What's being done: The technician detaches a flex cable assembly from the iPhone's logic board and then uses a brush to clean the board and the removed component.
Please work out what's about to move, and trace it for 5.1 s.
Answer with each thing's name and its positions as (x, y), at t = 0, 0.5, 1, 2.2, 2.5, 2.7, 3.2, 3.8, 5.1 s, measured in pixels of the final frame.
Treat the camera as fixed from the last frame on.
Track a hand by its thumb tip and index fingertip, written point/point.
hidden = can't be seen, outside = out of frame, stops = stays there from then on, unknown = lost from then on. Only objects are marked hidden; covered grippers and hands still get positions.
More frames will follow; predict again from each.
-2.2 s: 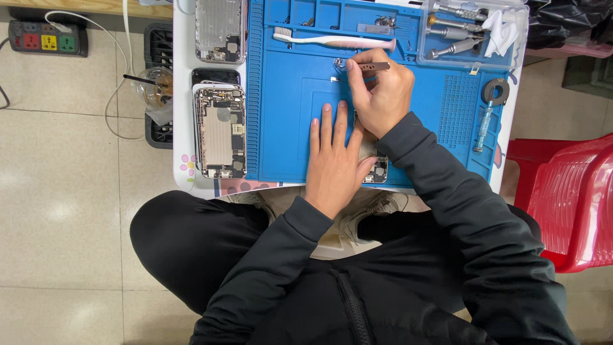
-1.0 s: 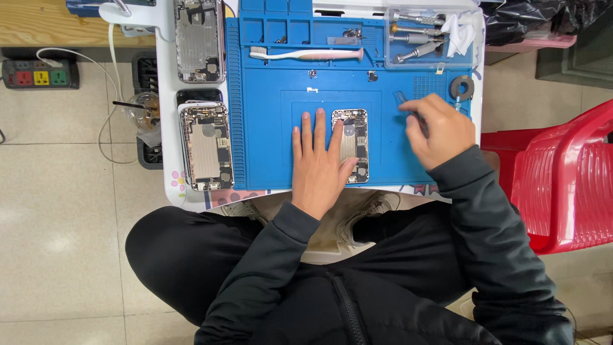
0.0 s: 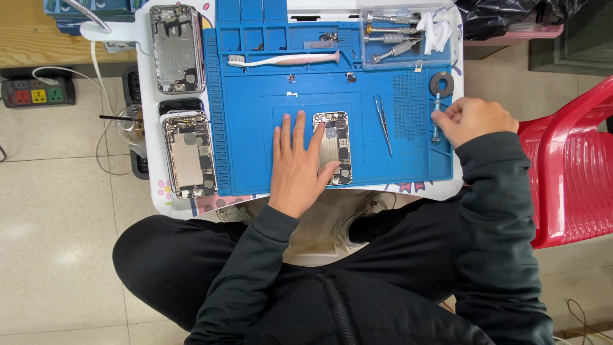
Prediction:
light blue precision screwdriver: (437, 117) (437, 110) (372, 106) (345, 90) (342, 95) (333, 100) (328, 103) (334, 106) hidden
right hand: (434, 112)/(449, 123) (442, 115)/(448, 119) (359, 100)/(359, 95) (335, 95)/(350, 65) (331, 96)/(343, 73) (324, 103)/(339, 79) (321, 106)/(331, 84) (325, 100)/(334, 98) (321, 96)/(309, 82)

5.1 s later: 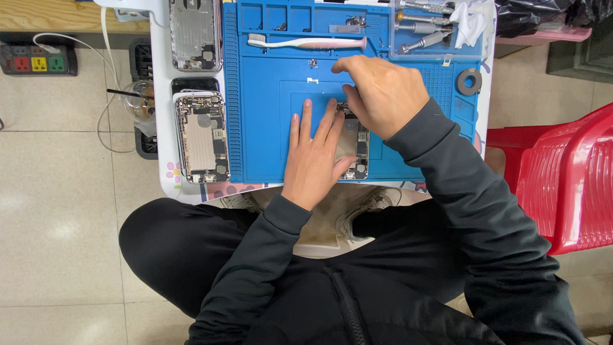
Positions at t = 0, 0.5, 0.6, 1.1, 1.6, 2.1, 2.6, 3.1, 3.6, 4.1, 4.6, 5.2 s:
light blue precision screwdriver: hidden hidden hidden hidden hidden hidden hidden (360, 96) (382, 90) (388, 91) (380, 93) (363, 97)
right hand: (349, 83)/(338, 68) (348, 88)/(343, 76) (350, 88)/(343, 77) (341, 86)/(346, 71) (352, 90)/(345, 82) (341, 88)/(347, 77) (354, 89)/(349, 82) (348, 93)/(350, 80) (370, 90)/(384, 68) (380, 86)/(397, 77) (373, 90)/(387, 80) (357, 93)/(371, 85)

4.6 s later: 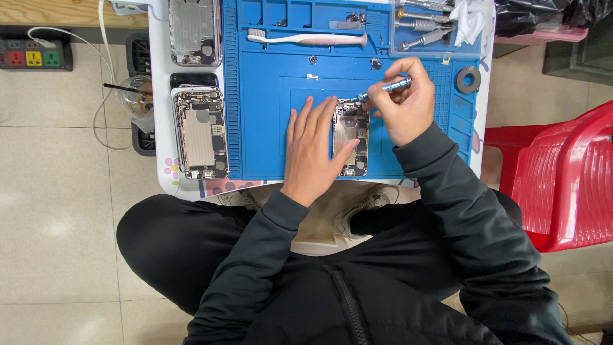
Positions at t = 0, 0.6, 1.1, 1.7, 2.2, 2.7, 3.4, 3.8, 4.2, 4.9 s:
curved metal tweezers: hidden hidden hidden (405, 118) (405, 118) (405, 118) (405, 118) (401, 117) (401, 119) (401, 103)
light blue precision screwdriver: (379, 90) (363, 93) (362, 97) (406, 78) (462, 111) (463, 114) (459, 113) stops
left hand: (357, 141)/(335, 99) (339, 133)/(313, 103) (347, 139)/(323, 105) (348, 138)/(324, 103) (349, 140)/(319, 102) (350, 140)/(323, 100) (350, 143)/(320, 103) (349, 142)/(323, 105) stops
right hand: (372, 87)/(386, 77) (356, 90)/(370, 82) (353, 95)/(365, 89) (394, 72)/(408, 77) (457, 105)/(473, 85) (454, 110)/(473, 88) (402, 109)/(411, 95) (400, 117)/(399, 114) (406, 119)/(401, 115) (406, 106)/(402, 98)

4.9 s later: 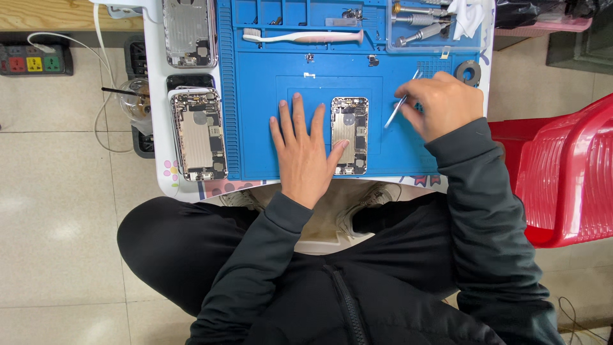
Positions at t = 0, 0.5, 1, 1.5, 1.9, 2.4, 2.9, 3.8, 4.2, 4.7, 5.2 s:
curved metal tweezers: (401, 100) (424, 84) (364, 96) (355, 101) (354, 101) (363, 64) (349, 58) stops
left hand: (348, 141)/(320, 108) (348, 141)/(328, 115) stops
right hand: (406, 103)/(402, 95) (414, 91)/(418, 86) (356, 97)/(350, 99) (349, 102)/(343, 98) (349, 101)/(344, 96) (351, 68)/(348, 64) (340, 57)/(337, 62) stops

